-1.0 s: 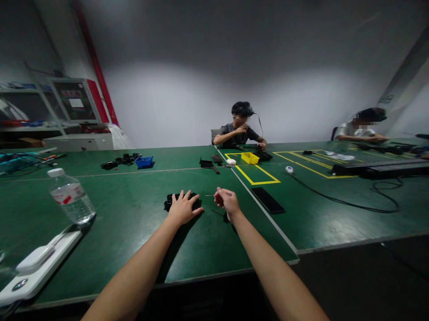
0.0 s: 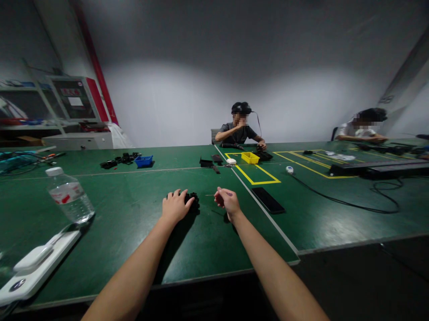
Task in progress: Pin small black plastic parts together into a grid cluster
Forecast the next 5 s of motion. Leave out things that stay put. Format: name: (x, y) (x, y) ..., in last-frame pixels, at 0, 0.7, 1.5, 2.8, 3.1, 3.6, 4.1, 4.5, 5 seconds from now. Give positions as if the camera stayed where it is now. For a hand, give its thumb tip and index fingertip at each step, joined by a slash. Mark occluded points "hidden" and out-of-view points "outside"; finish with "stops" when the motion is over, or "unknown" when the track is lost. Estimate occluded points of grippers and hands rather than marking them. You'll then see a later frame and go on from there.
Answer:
thin screwdriver with purple handle: (219, 195) (218, 195) (218, 196) (218, 196) (218, 196) (218, 195) (219, 194) (222, 192) (228, 194)
small black plastic part: hidden hidden hidden (187, 194) (195, 197) (209, 211) (209, 214) stops
left hand: (194, 198)/(187, 190) (184, 194)/(177, 193) (179, 195)/(171, 199) (189, 196)/(186, 194) (197, 201)/(195, 196) (210, 218)/(212, 208) (212, 222)/(213, 212) stops
right hand: (217, 187)/(216, 197) (217, 188)/(215, 197) (216, 188)/(214, 198) (214, 189)/(213, 200) (214, 189)/(214, 199) (215, 188)/(214, 198) (215, 188)/(215, 197) (219, 186)/(217, 192) (220, 202)/(221, 200)

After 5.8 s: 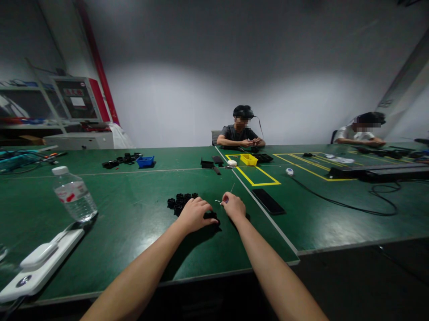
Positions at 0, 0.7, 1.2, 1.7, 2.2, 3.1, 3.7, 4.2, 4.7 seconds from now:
thin screwdriver with purple handle: (229, 195) (231, 195) (221, 198) (217, 197) stops
small silver pin: hidden (223, 204) (213, 201) (209, 203) (204, 195) stops
left hand: (217, 223)/(211, 213) (214, 211)/(211, 209) (211, 207)/(213, 202) (209, 203)/(210, 206) (203, 197)/(203, 197) (202, 194)/(203, 193) stops
right hand: (223, 202)/(222, 202) (224, 202)/(224, 201) (210, 202)/(216, 201) (209, 204)/(216, 202) (227, 183)/(217, 194) (212, 194)/(217, 197) (208, 198)/(213, 199) (211, 196)/(214, 198) (211, 195)/(216, 199)

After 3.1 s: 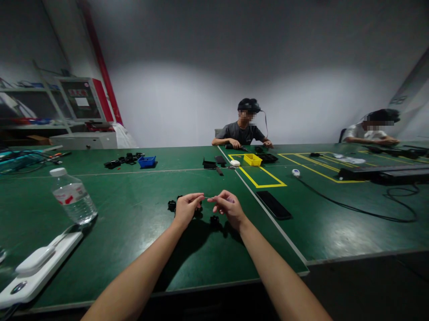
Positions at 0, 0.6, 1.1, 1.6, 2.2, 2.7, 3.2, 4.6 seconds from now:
small black plastic part: (214, 220) (214, 220) (214, 220) (214, 220) (214, 220) (212, 218) (202, 205) (202, 207)
left hand: (204, 197)/(204, 195) (202, 197)/(206, 193) (202, 196)/(204, 193) (201, 197)/(205, 195) (214, 209)/(212, 206) (217, 225)/(215, 215) (206, 209)/(205, 200) (205, 210)/(207, 203)
right hand: (214, 197)/(219, 201) (210, 201)/(215, 202) (213, 199)/(217, 201) (213, 198)/(218, 202) (219, 194)/(221, 198) (219, 193)/(219, 198) (223, 190)/(222, 200) (210, 201)/(213, 208)

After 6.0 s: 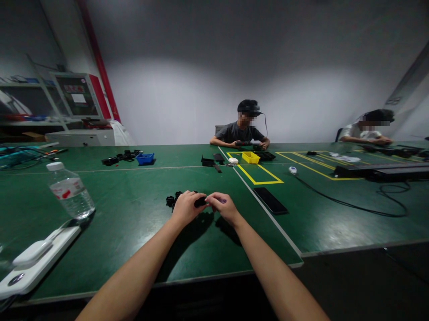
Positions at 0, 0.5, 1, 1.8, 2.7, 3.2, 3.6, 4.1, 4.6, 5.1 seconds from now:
thin screwdriver with purple handle: (214, 200) (214, 199) (220, 196) (222, 196) stops
left hand: (207, 205)/(206, 198) (204, 202)/(203, 194) (211, 211)/(211, 202) (205, 200)/(202, 193) (205, 212)/(206, 203) (206, 211)/(207, 205) (204, 210)/(203, 205) (201, 210)/(202, 206) (201, 210)/(201, 205) (174, 195)/(178, 188)
right hand: (207, 198)/(206, 203) (207, 198)/(206, 199) (213, 193)/(213, 194) (219, 189)/(220, 188) stops

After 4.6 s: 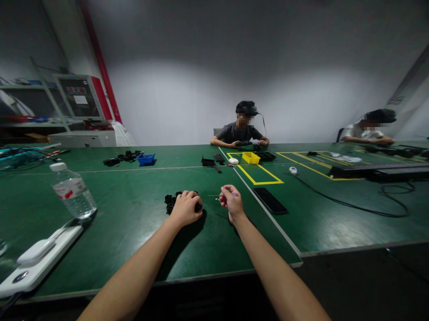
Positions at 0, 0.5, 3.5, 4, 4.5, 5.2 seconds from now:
left hand: (202, 210)/(201, 205) (175, 195)/(179, 188) unknown

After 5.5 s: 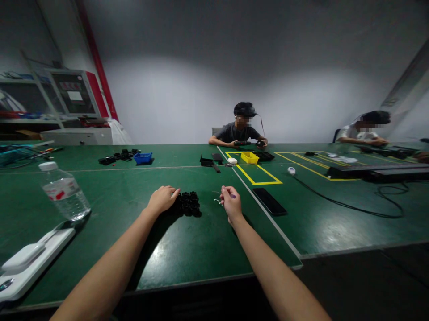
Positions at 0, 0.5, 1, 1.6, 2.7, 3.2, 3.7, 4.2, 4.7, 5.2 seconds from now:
thin screwdriver with purple handle: (225, 193) (233, 184) (230, 193) (231, 200) (229, 197) (228, 197) (227, 192) (224, 196) (222, 195) (218, 191)
small black plastic part: hidden hidden (199, 188) (212, 208) (214, 214) (213, 213) (216, 214) stops
small silver pin: hidden hidden hidden hidden hidden (221, 203) (216, 197) (214, 200) (210, 200) (206, 190)
left hand: (180, 190)/(177, 197) (180, 190)/(176, 197) (200, 192)/(200, 189) (213, 213)/(214, 211) (215, 219)/(216, 218) (218, 215)/(217, 214) (214, 204)/(215, 199) (213, 203)/(215, 200) (212, 201)/(212, 202) (205, 193)/(206, 193)
right hand: (222, 186)/(222, 192) (228, 176)/(228, 183) (223, 185)/(223, 194) (227, 207)/(229, 202) (227, 201)/(227, 199) (225, 202)/(226, 200) (216, 196)/(225, 195) (211, 202)/(220, 199) (211, 200)/(220, 198) (230, 179)/(219, 190)

